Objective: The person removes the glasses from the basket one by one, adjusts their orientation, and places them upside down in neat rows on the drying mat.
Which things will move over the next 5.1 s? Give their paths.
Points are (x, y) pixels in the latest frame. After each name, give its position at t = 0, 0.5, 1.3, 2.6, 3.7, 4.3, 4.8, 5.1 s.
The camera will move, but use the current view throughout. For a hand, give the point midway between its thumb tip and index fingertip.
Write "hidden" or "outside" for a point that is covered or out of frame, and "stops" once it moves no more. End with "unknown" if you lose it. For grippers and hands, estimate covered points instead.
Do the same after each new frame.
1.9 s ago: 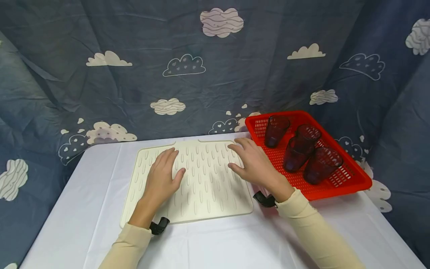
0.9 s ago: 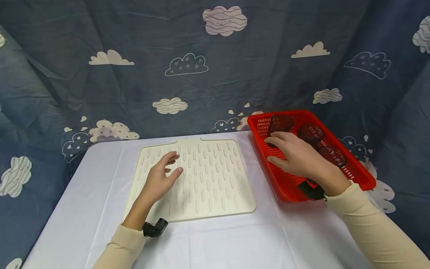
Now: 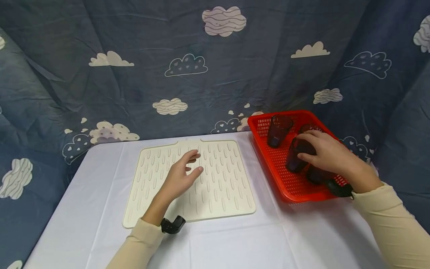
translucent dark blue drinking glass: (320, 172) (320, 172) (320, 172) (326, 165) (336, 144) (340, 135) (336, 129) (324, 130)
left hand: (207, 158) (215, 159) (223, 160) (245, 169) (242, 171) (242, 167) stops
right hand: (302, 147) (315, 150) (324, 156) (332, 159) (364, 140) (364, 131) (351, 128) (340, 129)

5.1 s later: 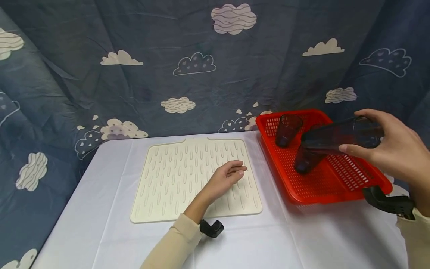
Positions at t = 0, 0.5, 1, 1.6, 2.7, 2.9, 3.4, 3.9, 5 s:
translucent dark blue drinking glass: (341, 137) (310, 139) (280, 146) (262, 157) (233, 172) (232, 173) (228, 172) (224, 170) (211, 166)
left hand: (250, 166) (241, 164) (228, 162) (219, 160) (227, 172) (226, 175) (223, 174) (218, 170) (203, 160)
right hand: (353, 130) (319, 134) (291, 143) (272, 153) (246, 169) (246, 169) (244, 168) (244, 168) (231, 171)

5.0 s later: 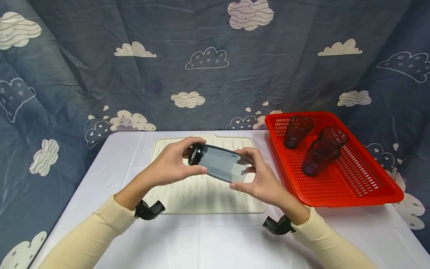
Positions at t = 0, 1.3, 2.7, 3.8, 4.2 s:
translucent dark blue drinking glass: (220, 163) (177, 143) (161, 144) (168, 143) (168, 143)
left hand: (214, 157) (181, 136) (167, 135) (174, 133) (173, 132)

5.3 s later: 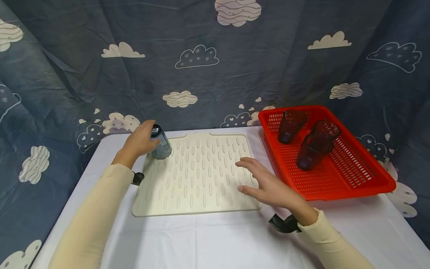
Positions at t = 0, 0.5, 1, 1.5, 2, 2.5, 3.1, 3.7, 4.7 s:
left hand: (165, 129) (177, 132) (190, 142) (195, 148) (205, 151) (215, 156) (223, 151) (235, 152) (246, 161)
right hand: (242, 176) (246, 176) (257, 172) (273, 168) (292, 160) (315, 147) (324, 141) (325, 138) (318, 143)

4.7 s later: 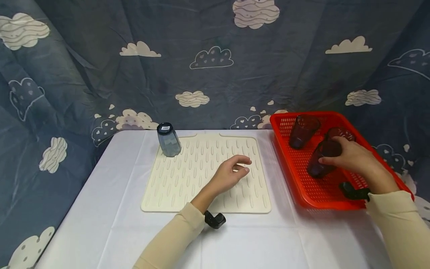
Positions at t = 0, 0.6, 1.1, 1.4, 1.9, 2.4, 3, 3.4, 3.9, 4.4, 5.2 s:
translucent dark blue drinking glass: (325, 158) (323, 160) (321, 158) (322, 149) (316, 141) (302, 137) (283, 139) (264, 138) (235, 149) (226, 155) (219, 159)
left hand: (256, 164) (255, 168) (253, 168) (253, 168) (253, 166) (249, 166) (245, 167) (238, 162) (226, 154) (220, 157) (213, 160)
right hand: (332, 149) (328, 155) (330, 151) (331, 144) (328, 135) (314, 129) (295, 130) (277, 130) (246, 142) (238, 149) (236, 155)

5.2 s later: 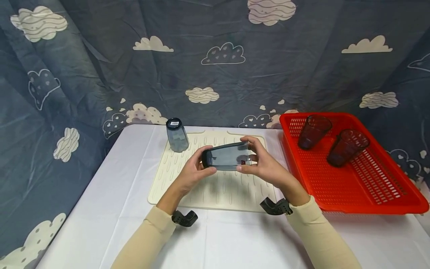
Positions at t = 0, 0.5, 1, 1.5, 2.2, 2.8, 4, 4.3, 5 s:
translucent dark blue drinking glass: (228, 157) (229, 159) (233, 156) (232, 153) (219, 135) (208, 123) (207, 131) (209, 134) (209, 138)
left hand: (221, 158) (221, 155) (226, 149) (224, 144) (221, 125) (213, 114) (216, 123) (218, 125) (218, 131)
right hand: (244, 154) (246, 158) (250, 155) (249, 154) (253, 151) (261, 154) (262, 157) (264, 157) (269, 159)

